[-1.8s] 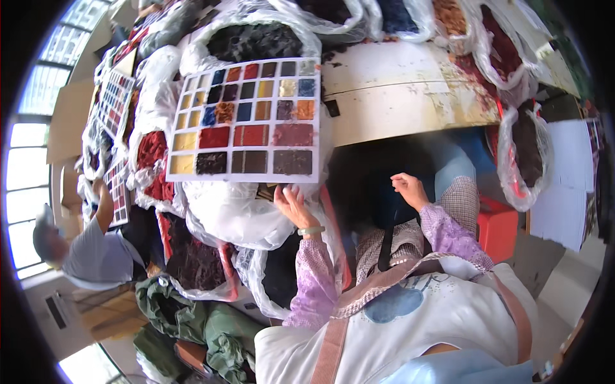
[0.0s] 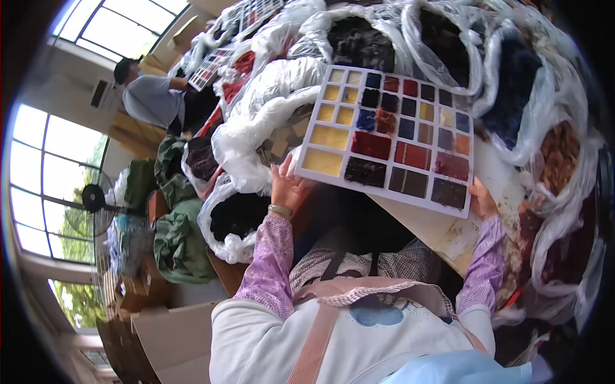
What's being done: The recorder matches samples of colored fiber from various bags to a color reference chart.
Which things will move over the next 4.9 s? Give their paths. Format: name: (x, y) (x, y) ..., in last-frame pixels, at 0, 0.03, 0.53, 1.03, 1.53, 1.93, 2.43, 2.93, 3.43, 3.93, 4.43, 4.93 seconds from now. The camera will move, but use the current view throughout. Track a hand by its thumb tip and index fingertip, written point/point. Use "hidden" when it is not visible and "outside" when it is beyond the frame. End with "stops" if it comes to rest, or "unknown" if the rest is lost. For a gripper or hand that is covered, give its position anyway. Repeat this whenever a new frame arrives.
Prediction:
fabric swatch chart: (389, 134) (391, 133) (453, 169) (446, 147) (453, 162) stops
left hand: (274, 163)/(292, 155) (278, 162)/(292, 153) (339, 170)/(342, 152) (359, 237)/(363, 226) (370, 253)/(375, 246) (360, 232)/(365, 228) (516, 150)/(523, 148) (534, 138)/(534, 138) (579, 185)/(582, 173) (577, 184)/(581, 169) (568, 181)/(579, 157) (581, 166)/(589, 159)
right hand: (469, 184)/(459, 171) (469, 182)/(461, 168) (504, 240)/(510, 224) (492, 218)/(499, 215) (502, 244)/(507, 234) (500, 235)/(507, 225) (517, 256)/(521, 254) (520, 286)/(534, 289) (515, 329)/(526, 332) (507, 319)/(513, 323) (496, 324)/(500, 323) (504, 323)/(508, 322)

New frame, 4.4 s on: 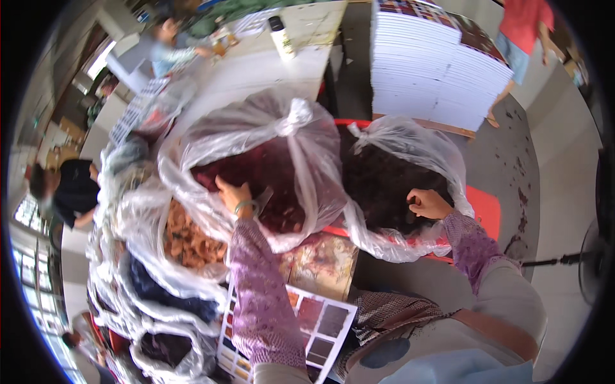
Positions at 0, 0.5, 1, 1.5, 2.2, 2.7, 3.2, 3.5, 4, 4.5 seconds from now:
maroon fabric swatch: hidden hidden hidden (226, 197) (244, 296) outside outside outside outside outside
dark brown fabric swatch: hidden hidden hidden hidden (423, 185) (340, 354) outside outside outside hidden
left hand: (244, 185)/(215, 178) (220, 187)/(208, 175) (235, 198)/(219, 179) (231, 199)/(230, 185) (232, 288)/(225, 278) outside outside/(280, 383) outside (314, 383)/(296, 383) (325, 382)/outside
right hand: (414, 208)/(411, 201) (409, 198)/(407, 194) (408, 188)/(407, 172) (407, 181)/(409, 175) (424, 172)/(423, 164) (337, 333)/(334, 329) (313, 383)/(312, 379) outside (343, 381)/outside outside

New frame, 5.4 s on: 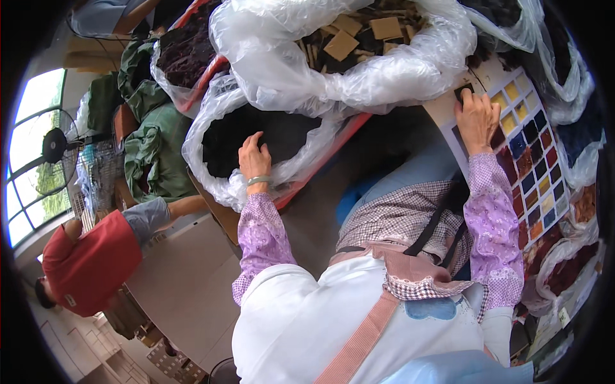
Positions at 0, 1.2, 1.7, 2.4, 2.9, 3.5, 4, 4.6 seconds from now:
small black fabric swatch: (261, 140) (521, 64) (520, 67) hidden hidden (529, 69) stops
small tan fabric swatch: hidden (519, 92) (515, 86) (519, 99) (526, 94) (538, 86) stops
left hand: (263, 141)/(261, 131) (503, 59)/(509, 51) (506, 62)/(510, 58) (514, 87)/(514, 82) (496, 106)/(504, 103) (341, 44)/(344, 18) (447, 8)/(458, 0) (458, 9)/(465, 1)
right hand: (460, 101)/(466, 96) (527, 90)/(525, 89) (522, 84)/(521, 84) (524, 104)/(527, 96) (518, 56)/(517, 53) (404, 22)/(401, 15) (549, 53)/(548, 51) unknown

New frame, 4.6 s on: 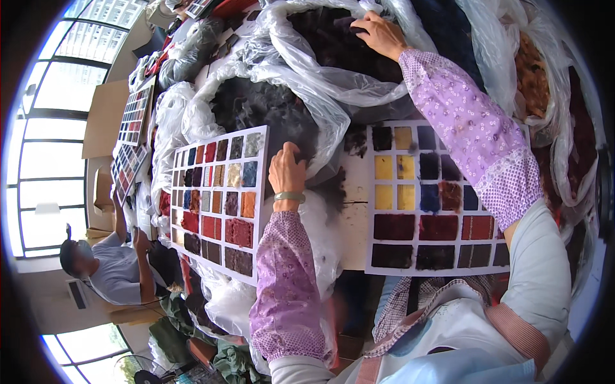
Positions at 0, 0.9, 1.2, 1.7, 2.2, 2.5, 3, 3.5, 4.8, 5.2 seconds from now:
small dark gray fabric swatch: (298, 154) (372, 157) stops
small dark purple fabric swatch: (354, 27) (396, 174) (393, 168) (391, 155) (383, 145) (394, 152) stops
small navy fabric swatch: hidden hidden hidden hidden hidden hidden hidden (428, 64) (366, 172) (377, 185)
small orange fabric swatch: hidden hidden hidden hidden hidden hidden hidden (529, 84) (386, 176) (399, 182)
left hand: (299, 162)/(293, 150) (367, 149)/(365, 141) (370, 154)/(374, 145) (353, 133)/(349, 124) (377, 154)/(375, 147) (384, 144)/(384, 140) (451, 89)/(448, 80) (433, 78)/(438, 70) (368, 193)/(373, 183) (255, 259)/(242, 263)
right hand: (357, 28)/(349, 20) (404, 177)/(399, 172) (402, 176)/(398, 170) (396, 165)/(394, 163) (387, 153)/(384, 151) (474, 117)/(472, 116) (524, 89)/(524, 79) (536, 89)/(536, 77) (393, 186)/(384, 180) (355, 234)/(351, 231)

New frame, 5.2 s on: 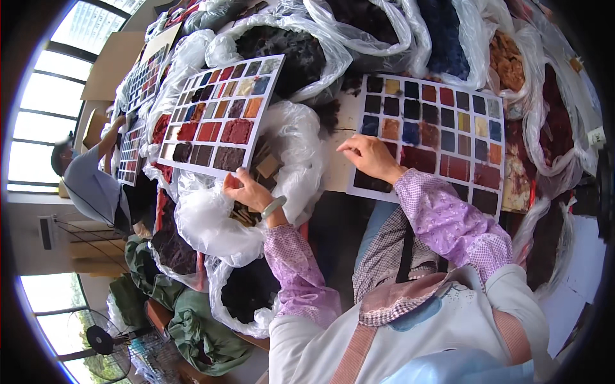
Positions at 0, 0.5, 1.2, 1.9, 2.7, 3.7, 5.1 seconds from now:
second fabric swatch chart: (217, 113) (238, 105) (425, 128) (413, 124) (422, 112) (420, 132) (420, 132)
left hand: (248, 164)/(233, 169) (270, 151)/(264, 147) (344, 176)/(332, 161) (329, 176)/(316, 158) (322, 159)/(317, 139) (527, 126)/(531, 125) (545, 110)/(544, 100)
right hand: (348, 154)/(345, 152) (284, 124)/(288, 121) (489, 176)/(495, 165) (477, 167)/(485, 157) (475, 182)/(489, 161) (542, 238)/(543, 234) (557, 232)/(562, 233)

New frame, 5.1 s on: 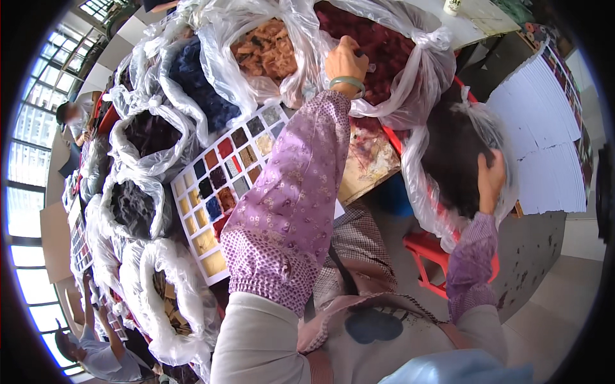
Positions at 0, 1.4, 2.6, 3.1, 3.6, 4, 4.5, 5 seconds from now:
second maroon fabric swatch: (359, 54) (190, 257) (215, 252) (221, 242) (223, 238) (226, 242) (228, 240) hidden
second dark brown fabric swatch: (485, 156) (249, 256) (241, 262) stops
left hand: (362, 58)/(355, 48) (183, 267)/(180, 266) (200, 259)/(202, 256) (214, 261)/(208, 255) (191, 253)/(189, 252) (227, 251)/(209, 237) (234, 247)/(214, 238) (234, 313)/(228, 308)
right hand: (480, 156)/(488, 151) (247, 246)/(249, 239) (213, 240)/(218, 236) (233, 227)/(227, 228) (234, 231)/(230, 233) (237, 234)/(235, 237) (244, 249)/(235, 240) (203, 273)/(204, 271)

